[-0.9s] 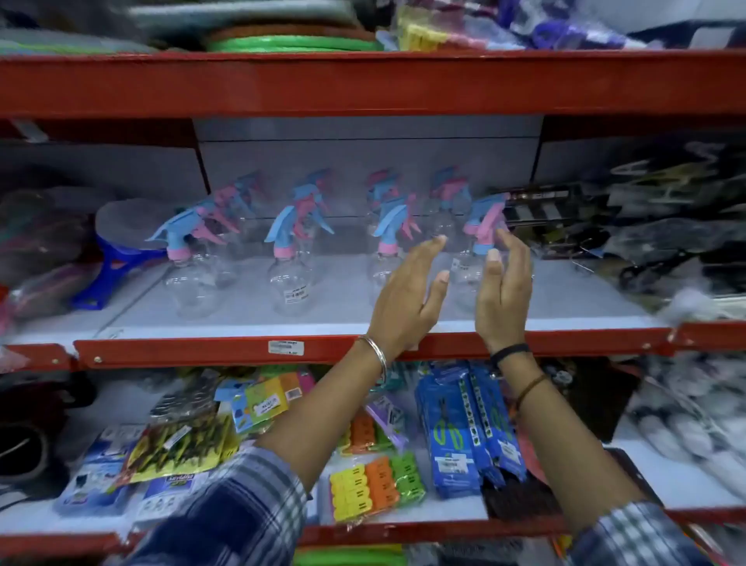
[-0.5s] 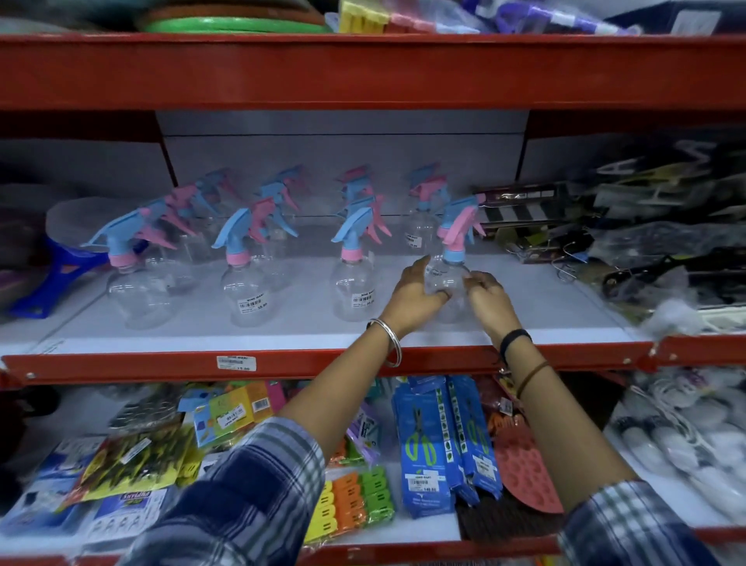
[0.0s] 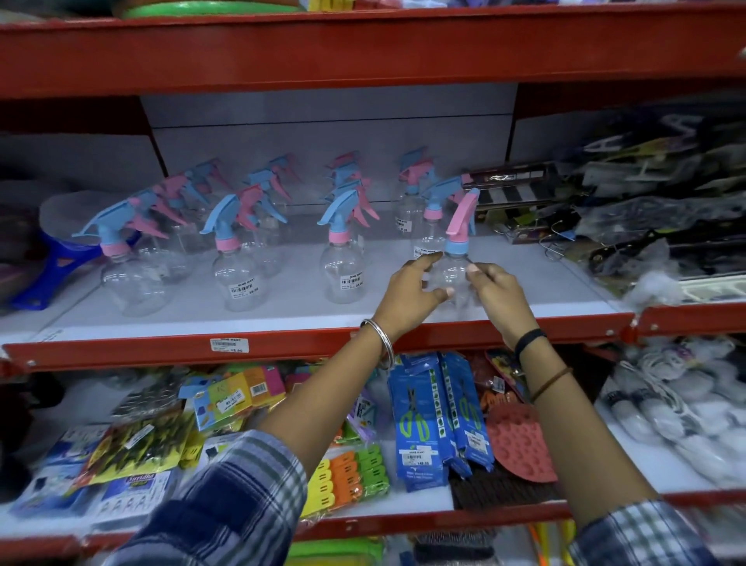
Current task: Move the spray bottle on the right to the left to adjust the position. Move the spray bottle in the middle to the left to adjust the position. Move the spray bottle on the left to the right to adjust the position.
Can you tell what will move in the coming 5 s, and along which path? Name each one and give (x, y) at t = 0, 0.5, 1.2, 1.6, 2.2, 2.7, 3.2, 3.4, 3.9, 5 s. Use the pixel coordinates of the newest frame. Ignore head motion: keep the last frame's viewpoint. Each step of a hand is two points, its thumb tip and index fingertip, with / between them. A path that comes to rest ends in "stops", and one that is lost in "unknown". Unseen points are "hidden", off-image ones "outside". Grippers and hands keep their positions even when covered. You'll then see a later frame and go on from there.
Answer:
clear spray bottle with blue head: (342, 247) (342, 247) (342, 244) (344, 261) (343, 271) stops
clear spray bottle with blue head: (233, 254) (233, 254) (233, 254) (233, 254) (233, 254) (229, 254) (222, 268) (221, 274) (206, 276) (206, 276)
clear spray bottle with blue head: (122, 258) (122, 258) (122, 258) (122, 258) (122, 258) (122, 258) (122, 258) (122, 258) (122, 258) (98, 281)
left hand: (454, 287)/(441, 249) (449, 295)/(433, 262) (339, 262)/(319, 241) (339, 275)/(330, 255) (266, 276)/(265, 267) (220, 270)/(217, 253) (211, 291)/(212, 267) (209, 296)/(211, 270) (95, 277)/(86, 257) (66, 304)/(76, 279)
right hand: (470, 266)/(463, 268) (471, 274)/(483, 274) (345, 256)/(357, 252) (348, 272)/(362, 264) (333, 280)/(343, 272) (234, 260)/(254, 255) (230, 278)/(247, 274) (229, 283)/(247, 279) (107, 289)/(119, 273) (83, 288)/(118, 288)

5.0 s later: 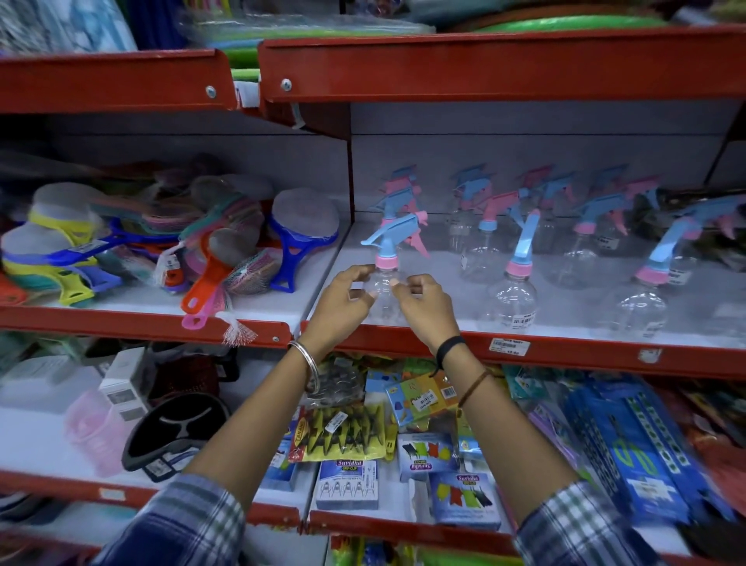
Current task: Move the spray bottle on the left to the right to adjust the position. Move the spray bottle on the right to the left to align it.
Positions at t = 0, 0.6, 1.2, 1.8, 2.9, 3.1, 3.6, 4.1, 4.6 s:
left hand: (377, 290)/(380, 268) (371, 272)/(383, 276) (481, 300)/(485, 287) (506, 286)/(496, 280) (656, 306)/(655, 296) (667, 298)/(650, 291) (658, 280)/(647, 283) outside outside
right hand: (394, 277)/(402, 280) (415, 279)/(403, 301) (535, 289)/(515, 275) (566, 288)/(531, 303) (715, 288)/(673, 279) (713, 279)/(652, 281) (732, 291)/(675, 298) outside outside

